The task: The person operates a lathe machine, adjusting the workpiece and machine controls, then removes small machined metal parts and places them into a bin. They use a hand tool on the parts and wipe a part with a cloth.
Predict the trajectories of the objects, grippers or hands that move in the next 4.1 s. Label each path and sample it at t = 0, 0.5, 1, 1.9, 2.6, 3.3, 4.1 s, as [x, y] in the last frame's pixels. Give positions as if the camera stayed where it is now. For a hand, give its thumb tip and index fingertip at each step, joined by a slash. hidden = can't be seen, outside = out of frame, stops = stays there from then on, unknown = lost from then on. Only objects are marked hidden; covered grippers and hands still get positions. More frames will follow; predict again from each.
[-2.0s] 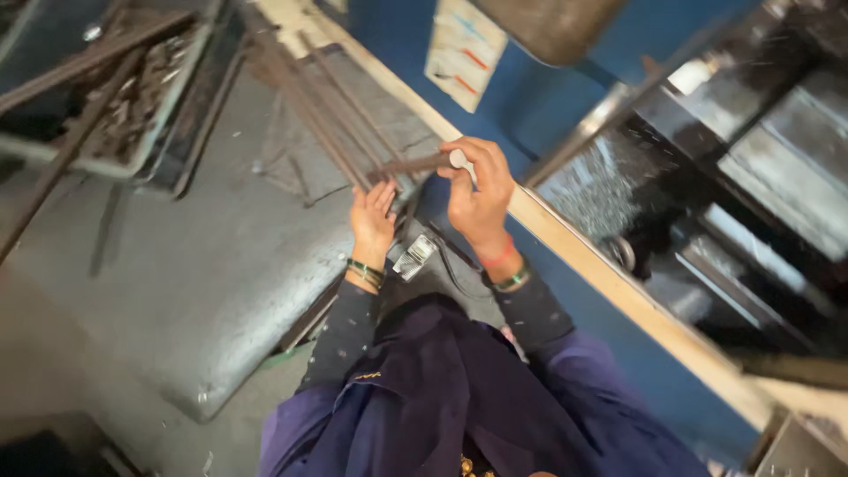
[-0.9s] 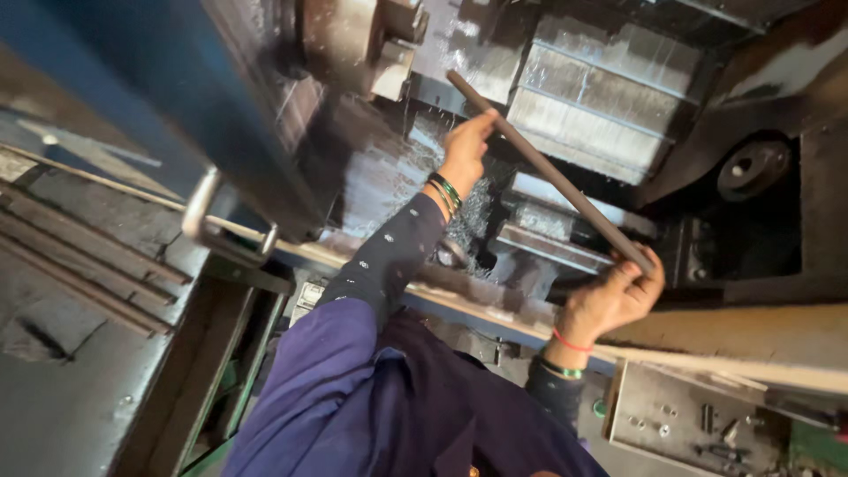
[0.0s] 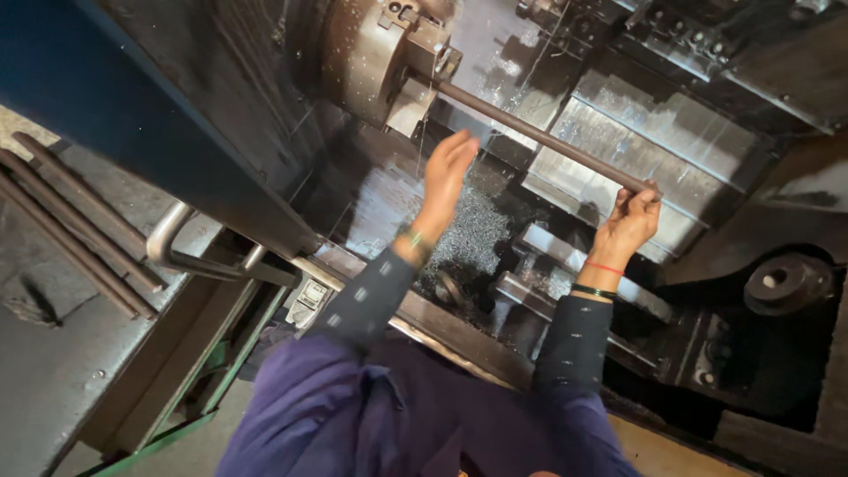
long steel rod: [543, 138] [497, 121] [481, 106] [445, 90] [436, 82] stops
blue sliding lathe door: [113, 113] [113, 113] [100, 114] [79, 118] [133, 153] [111, 139] [98, 141]
left hand: [473, 144]/[469, 129] [109, 237]/[123, 228] [127, 229]/[155, 222] [131, 233]/[171, 235] [125, 231]/[159, 229] [128, 232]/[163, 232] [125, 237]/[161, 239]
right hand: [654, 189]/[652, 179] [552, 154]/[554, 147] [573, 116]/[544, 97] [470, 72]/[471, 69] [452, 89]/[459, 79] [591, 17]/[571, 26] [574, 20]/[560, 28]

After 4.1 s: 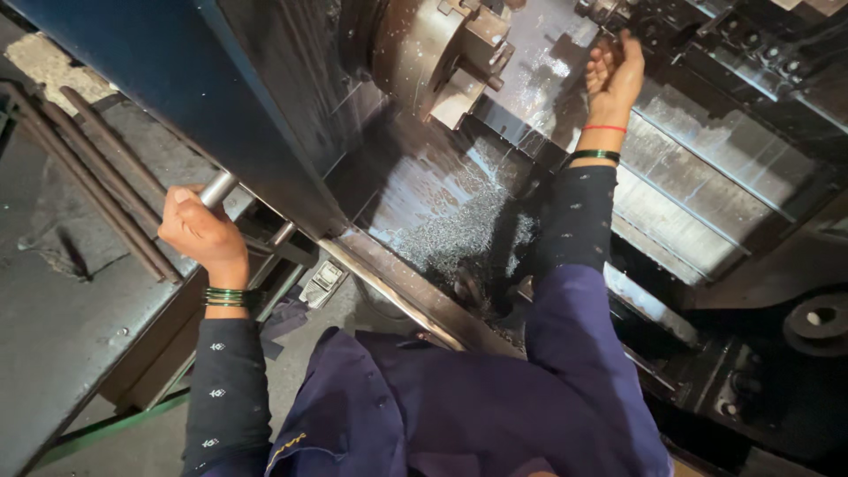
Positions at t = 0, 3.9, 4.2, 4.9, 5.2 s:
blue sliding lathe door: [172, 93] hidden [276, 159] [217, 104] [202, 120]
right hand: [635, 20]/[618, 29] [545, 455]/[557, 431] outside/[562, 421] [503, 276]/[506, 264] [488, 144]/[483, 140]

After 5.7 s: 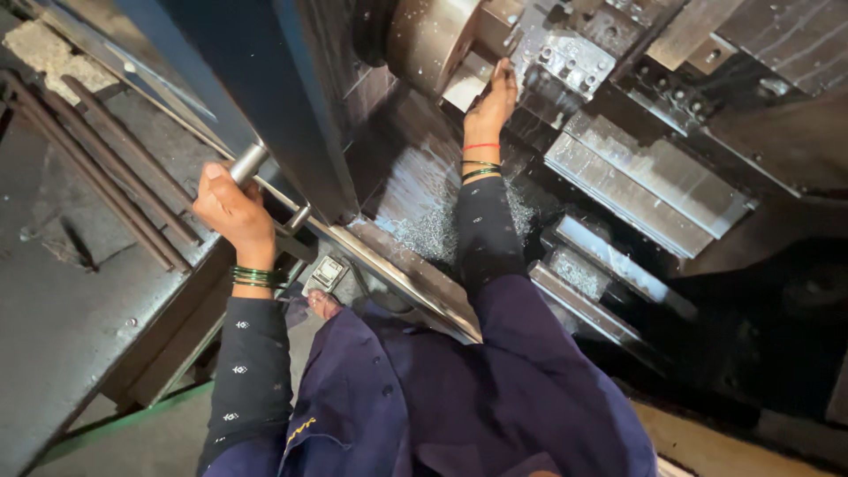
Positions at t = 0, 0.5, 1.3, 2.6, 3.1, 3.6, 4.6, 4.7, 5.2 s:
blue sliding lathe door: [219, 80] [230, 105] [232, 98] [529, 178] [648, 256] [642, 262] [534, 329] [539, 380] [539, 380]
left hand: [208, 167]/[245, 179] [207, 170]/[244, 179] [207, 170]/[243, 176] [525, 366]/[524, 390] [637, 469]/[605, 470] outside/[603, 475] [641, 446]/[661, 427] outside/[584, 462] outside
right hand: [510, 44]/[510, 43] [524, 55]/[511, 57] [522, 56]/[506, 63] outside outside outside outside outside outside

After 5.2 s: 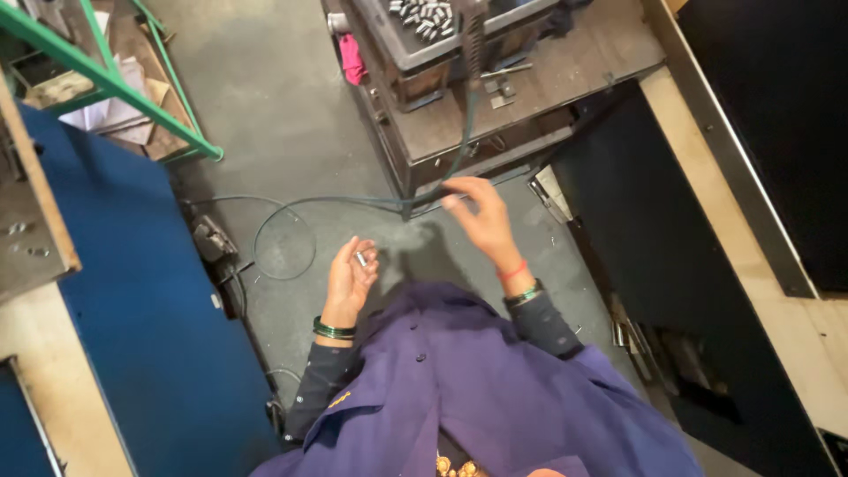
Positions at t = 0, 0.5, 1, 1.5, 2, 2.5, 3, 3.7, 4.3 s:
small machined metal sleeve: [360, 258] [345, 227] [345, 186] [372, 226] [378, 192] [365, 192] [313, 193] [243, 246] [243, 204]
air blow gun with hose: [473, 40] [473, 40] [473, 40] [473, 40] [473, 40] [473, 40] outside [374, 196] [374, 181]
left hand: [352, 241]/[368, 246] [342, 221]/[349, 222] [338, 189]/[343, 188] [358, 225]/[364, 223] [367, 193]/[372, 190] [348, 192]/[352, 190] [303, 200]/[302, 194] [234, 250]/[223, 246] [233, 208]/[224, 204]
right hand: [446, 203]/[447, 186] [535, 126]/[540, 120] [541, 23]/outside [528, 34]/[530, 25] [540, 44]/[543, 37] [465, 68]/[487, 17] [447, 31]/[436, 18] [396, 201]/[367, 188] [395, 188]/[369, 171]

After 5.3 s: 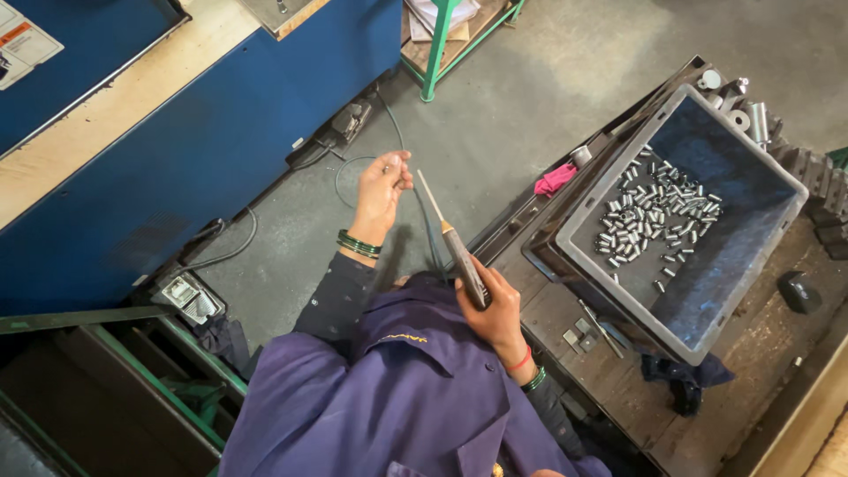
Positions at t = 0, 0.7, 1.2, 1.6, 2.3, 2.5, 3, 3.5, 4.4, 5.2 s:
small machined metal sleeve: [395, 166] [372, 171] [372, 170] [386, 204] [417, 212] [425, 218] [461, 247] [505, 303] [511, 302] [490, 252]
air blow gun with hose: [462, 261] [449, 275] [455, 276] [659, 245] [622, 250] stops
flat metal snap gauge: [580, 335] [580, 335] [580, 335] [578, 335] [574, 335] [572, 335] [560, 335] [526, 305] [531, 308] [554, 322]
left hand: [396, 158]/[404, 155] [364, 152]/[369, 149] [366, 153]/[371, 148] [389, 199]/[389, 190] [425, 218]/[422, 208] [428, 221]/[429, 213] [458, 250]/[461, 244] [504, 318]/[500, 314] [512, 317]/[517, 312] [487, 253]/[491, 246]
right hand: [459, 283]/[469, 253] [449, 296]/[454, 265] [455, 296]/[461, 264] [611, 240]/[620, 248] [562, 292]/[607, 296] [569, 331]/[593, 334] [556, 327]/[577, 331] [534, 305]/[535, 301] [538, 309]/[537, 305] [552, 317]/[562, 316]

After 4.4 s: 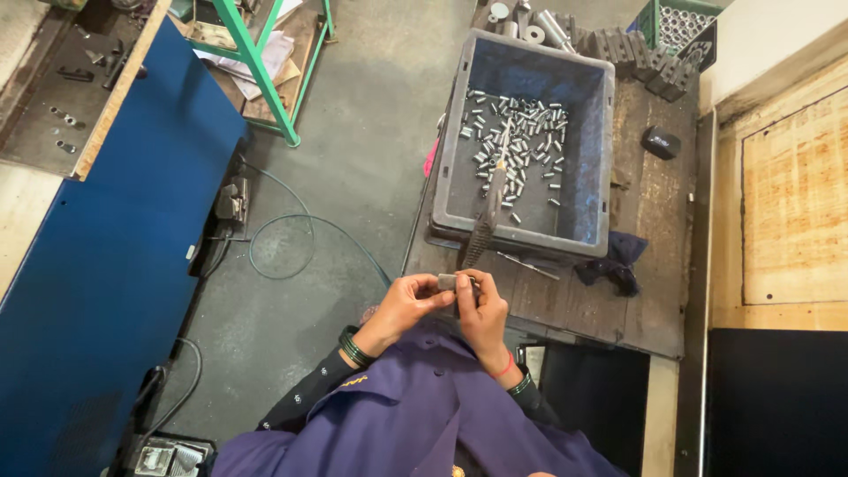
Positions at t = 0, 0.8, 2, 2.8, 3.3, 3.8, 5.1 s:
small machined metal sleeve: [441, 285] [401, 252] [416, 259] [408, 261] [411, 260] [414, 253] [417, 210]
flat metal snap gauge: [453, 282] [494, 277] [487, 272] stops
thin metal plug gauge: [529, 266] [529, 266] [516, 267] [548, 289] [529, 271] [443, 274] [442, 255]
left hand: [449, 297]/[451, 290] [398, 255]/[400, 246] [414, 262]/[414, 253] [408, 263]/[408, 255] [413, 263]/[417, 253] [403, 246]/[409, 243] [411, 206]/[422, 192]
right hand: [462, 278]/[461, 275] [491, 273]/[500, 266] [520, 275]/[528, 264] [547, 292]/[557, 282] [527, 272]/[537, 269] [457, 290]/[459, 269] [462, 272]/[447, 269]

